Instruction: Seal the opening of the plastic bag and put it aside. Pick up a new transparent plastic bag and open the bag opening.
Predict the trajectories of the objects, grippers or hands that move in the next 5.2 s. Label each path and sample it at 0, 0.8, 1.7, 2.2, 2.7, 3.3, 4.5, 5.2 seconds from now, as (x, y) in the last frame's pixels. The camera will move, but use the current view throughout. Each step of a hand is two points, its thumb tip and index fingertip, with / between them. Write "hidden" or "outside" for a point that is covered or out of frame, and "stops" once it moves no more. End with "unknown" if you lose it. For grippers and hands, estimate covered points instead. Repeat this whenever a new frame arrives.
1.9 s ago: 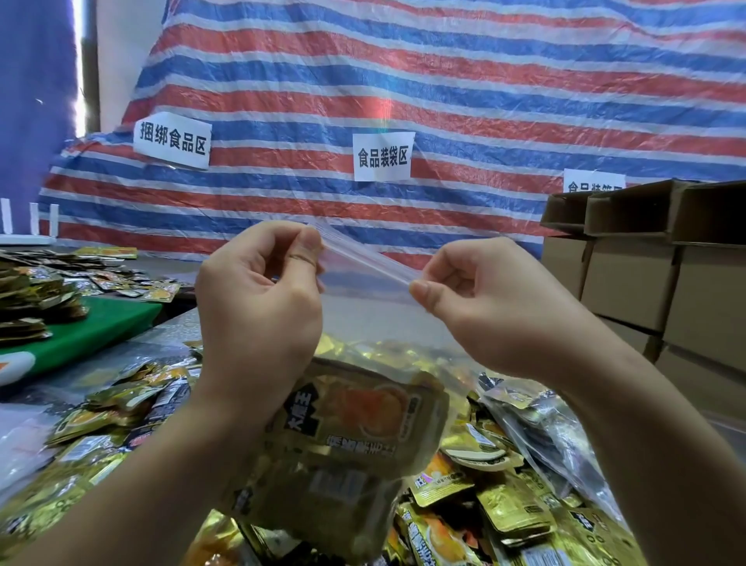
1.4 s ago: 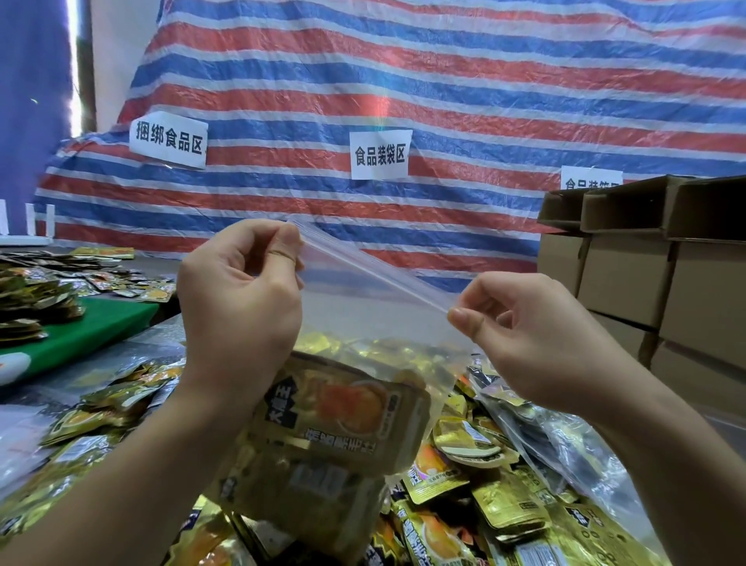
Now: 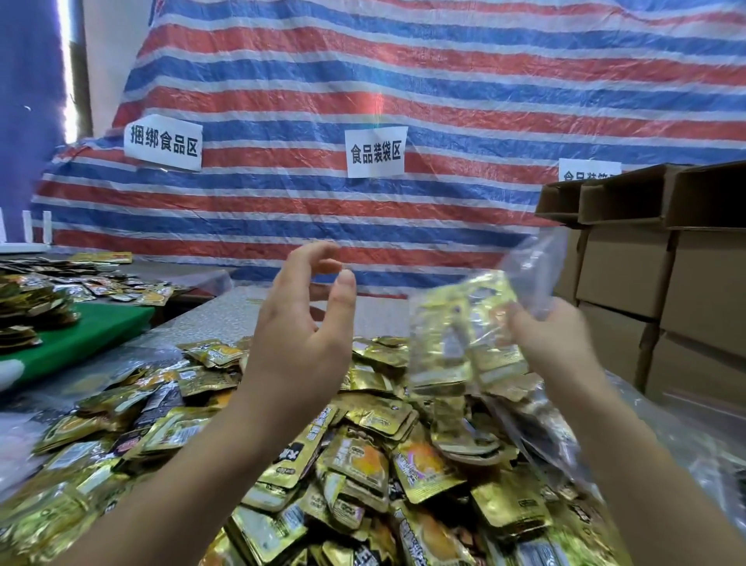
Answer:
clear zip bag filled with gold packets: (478, 327) (582, 397) (577, 386) stops
clear zip bag: hidden hidden hidden hidden hidden (261, 380) (433, 301) (410, 325)
left hand: (350, 265)/(348, 244) (384, 312)/(394, 318) (283, 343)/(271, 369) outside (45, 415)/(47, 414) (264, 322)/(278, 306) (421, 346)/(412, 352) (417, 356)/(401, 362)
right hand: (512, 305)/(511, 311) (506, 366)/(509, 370) (428, 335)/(441, 371) (406, 342)/(415, 384) (398, 347)/(412, 391) (400, 324)/(384, 362) (408, 332)/(384, 330) (404, 343)/(390, 345)

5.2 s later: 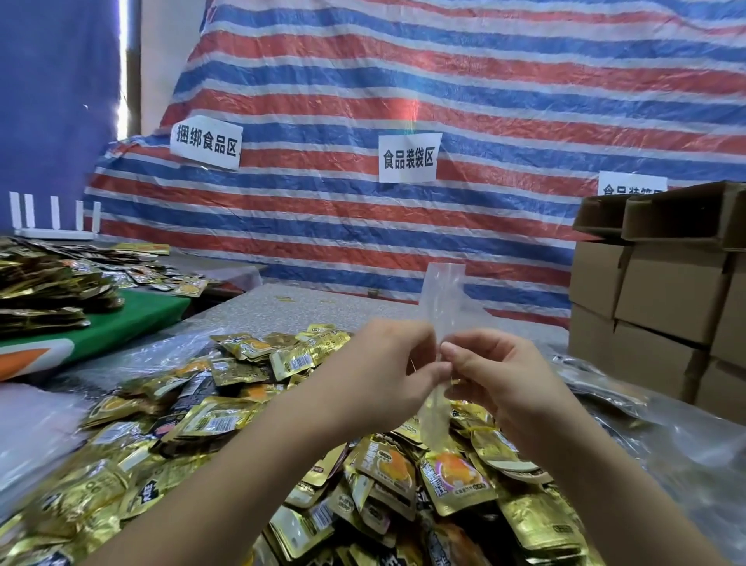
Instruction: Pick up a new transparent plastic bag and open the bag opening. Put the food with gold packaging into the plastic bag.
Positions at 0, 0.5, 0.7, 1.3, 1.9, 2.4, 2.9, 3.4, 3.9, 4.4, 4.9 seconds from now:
clear zip bag: (449, 333) (454, 336) (462, 336) (448, 343) (461, 333) (437, 317) (430, 321) (434, 320) (459, 374) (478, 393) (481, 413)
bundle of gold snack packets: (501, 449) (501, 449) (501, 449) (501, 449) (501, 449) (492, 438) (483, 428) (576, 256) (481, 327) (491, 362) (484, 402)
left hand: (455, 364)/(438, 369) (450, 375)/(438, 385) (450, 365)/(451, 378) (391, 317)/(389, 330) (474, 395)/(429, 379) (358, 307)/(370, 318) (390, 302)/(370, 319) (395, 323)/(375, 337) (435, 343)/(418, 348) (432, 337)/(437, 343) (467, 358)/(457, 356)
right hand: (442, 351)/(427, 351) (444, 370)/(431, 376) (453, 359)/(438, 371) (494, 343)/(502, 355) (484, 339)/(483, 346) (440, 420)/(477, 424) (490, 432)/(491, 429) (578, 265)/(566, 242) (488, 350)/(470, 321) (499, 384)/(472, 352) (485, 404)/(500, 421)

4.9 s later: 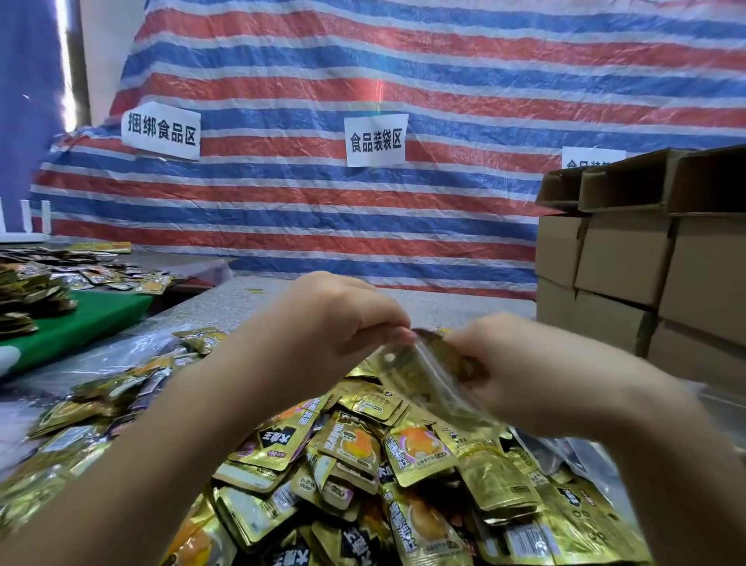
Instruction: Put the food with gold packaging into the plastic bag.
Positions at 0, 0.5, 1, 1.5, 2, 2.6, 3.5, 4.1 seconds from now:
clear zip bag: (431, 385) (392, 326) (362, 341) (326, 320) (344, 336) (369, 359) (347, 367) (328, 335)
bundle of gold snack packets: (431, 373) (381, 373) (342, 393) (269, 389) (274, 392) (290, 414) (296, 402) (275, 400)
bundle of gold snack packets: (492, 476) (492, 476) (492, 476) (494, 481) (485, 429) (488, 223) (384, 330) (315, 395)
left hand: (412, 332)/(406, 331) (340, 224)/(338, 235) (284, 218)/(286, 233) (262, 195)/(262, 206) (303, 230)/(304, 242) (352, 254)/(346, 265) (366, 253)/(364, 265) (292, 163)/(300, 178)
right hand: (437, 376)/(452, 391) (465, 239)/(449, 260) (453, 333)/(459, 357) (463, 475)/(484, 432) (459, 421)/(483, 400) (537, 193)/(508, 185) (393, 335)/(387, 315) (420, 269)/(422, 260)

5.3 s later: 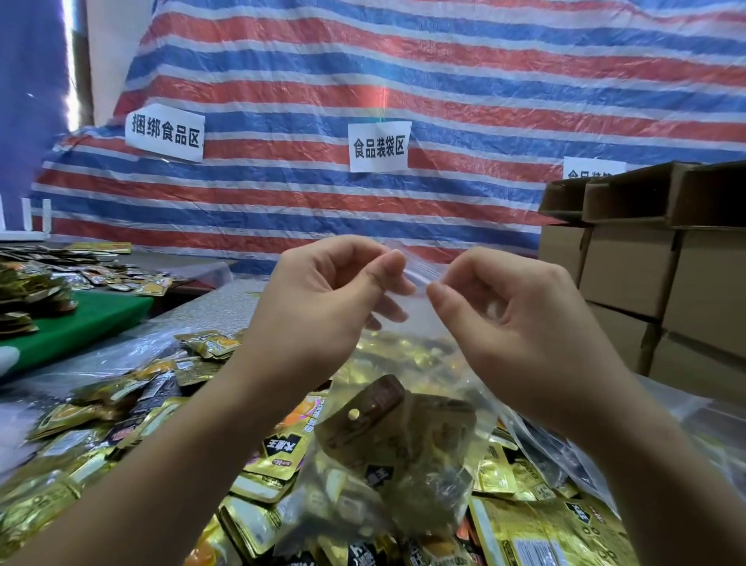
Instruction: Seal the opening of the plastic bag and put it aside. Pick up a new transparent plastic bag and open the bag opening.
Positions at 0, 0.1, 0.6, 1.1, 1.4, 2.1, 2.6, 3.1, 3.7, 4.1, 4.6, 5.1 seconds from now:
clear zip bag: (396, 408) (396, 409) (403, 428) (398, 408) (389, 383) (381, 388) (369, 441) (488, 315) (523, 334) stops
bundle of gold snack packets: (379, 455) (380, 453) (382, 463) (383, 461) (369, 444) (360, 440) (378, 458) (458, 319) hidden hidden hidden hidden
bundle of gold snack packets: (437, 443) (438, 442) (447, 448) (442, 444) (416, 430) (406, 426) (455, 351) (484, 307) hidden hidden hidden hidden
left hand: (403, 255)/(406, 271) (409, 257)/(415, 274) (431, 271)/(435, 292) (390, 252)/(395, 280) (332, 230)/(344, 258) (316, 236)/(328, 254) (371, 283)/(380, 307) (360, 274)/(363, 273) (379, 313)/(385, 336) (314, 302)/(302, 348) (123, 355)/(100, 349) (111, 361)/(101, 373)
right hand: (426, 289)/(437, 314) (429, 284)/(432, 309) (423, 283)/(426, 307) (430, 290)/(434, 311) (457, 289)/(467, 305) (473, 284)/(484, 301) (361, 427)/(370, 343) (494, 320)/(491, 326) (471, 329)/(458, 337) (412, 330)/(414, 375) (392, 333)/(400, 389) (379, 346)/(383, 397)

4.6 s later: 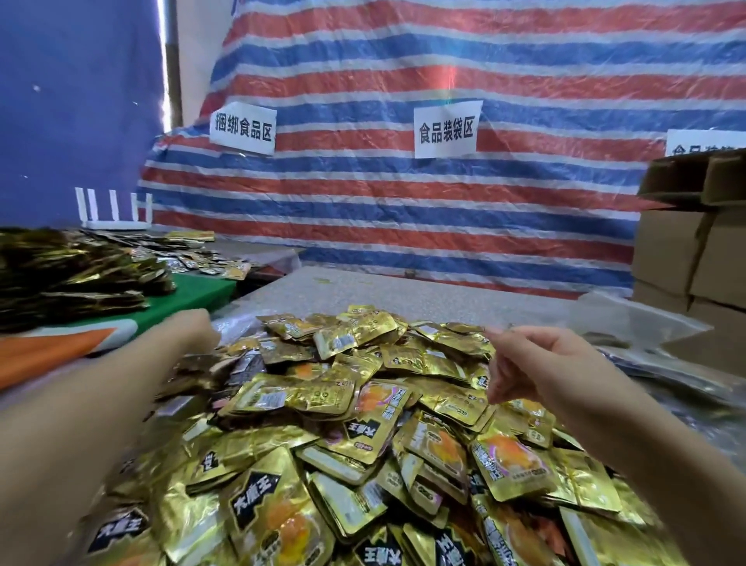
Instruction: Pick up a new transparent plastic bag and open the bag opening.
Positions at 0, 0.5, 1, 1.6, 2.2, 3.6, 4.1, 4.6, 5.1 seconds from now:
clear zip bag with red seal line: hidden hidden (285, 318) (444, 406) (533, 363) (616, 309) (529, 329) (538, 307) (494, 270)
left hand: (216, 332)/(197, 326) (206, 337)/(198, 347) (332, 256)/(332, 263) (463, 289)/(468, 302) (504, 299)/(500, 329) (515, 314)/(514, 347) (459, 294)/(456, 279) (552, 368)/(497, 359) (408, 257)/(419, 268)
right hand: (483, 326)/(495, 385) (472, 338)/(474, 393) (466, 333)/(474, 389) (453, 361)/(492, 380) (508, 317)/(511, 344) (517, 303)/(512, 318) (561, 310)/(566, 335) (562, 303)/(549, 334) (472, 430)/(511, 431)

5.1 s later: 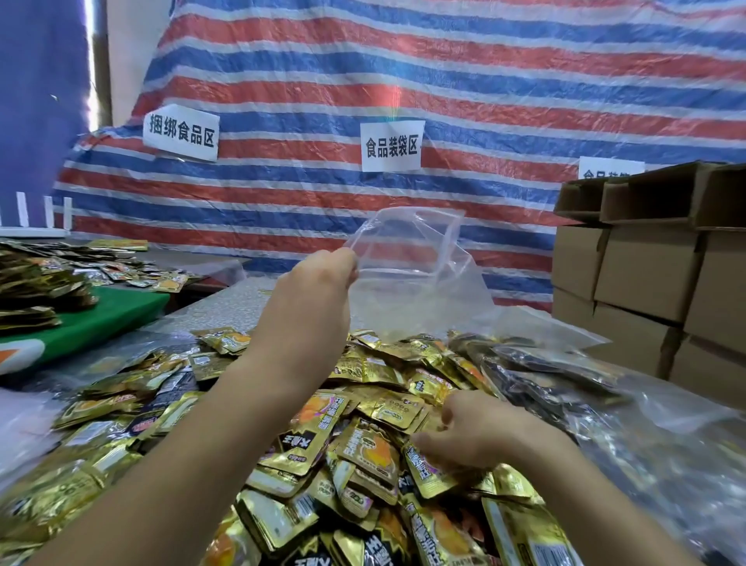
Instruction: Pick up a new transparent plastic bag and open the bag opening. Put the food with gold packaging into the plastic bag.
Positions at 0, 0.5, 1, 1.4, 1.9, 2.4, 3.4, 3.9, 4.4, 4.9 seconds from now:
clear zip bag with red seal line: (420, 280) (419, 321) (411, 387) (413, 389) (422, 409) (437, 408) (413, 359) (416, 358) (399, 358) (404, 362)
bundle of gold packets with orange and pink print: (436, 461) (466, 428) (496, 272) (477, 296) (466, 362) (481, 365) (405, 433) (398, 435) (365, 444) (370, 447)
bundle of gold snack packets: (504, 481) (504, 481) (504, 481) (504, 481) (504, 481) (504, 481) (504, 481) (504, 481) (470, 469) (486, 466)
left hand: (340, 268)/(351, 279) (329, 300)/(353, 309) (336, 332)/(355, 348) (376, 314)/(369, 337) (414, 328)/(409, 347) (437, 333)/(423, 334) (393, 241)/(394, 236) (384, 252)/(393, 271) (367, 231)/(377, 253) (376, 242)/(379, 258)
right hand: (407, 433)/(444, 431) (449, 426)/(471, 422) (501, 271)/(485, 265) (463, 318)/(460, 282) (454, 371)/(442, 355) (470, 374)/(451, 359) (481, 292)/(468, 288) (519, 277)/(509, 295) (463, 514)/(455, 425) (455, 480)/(457, 435)

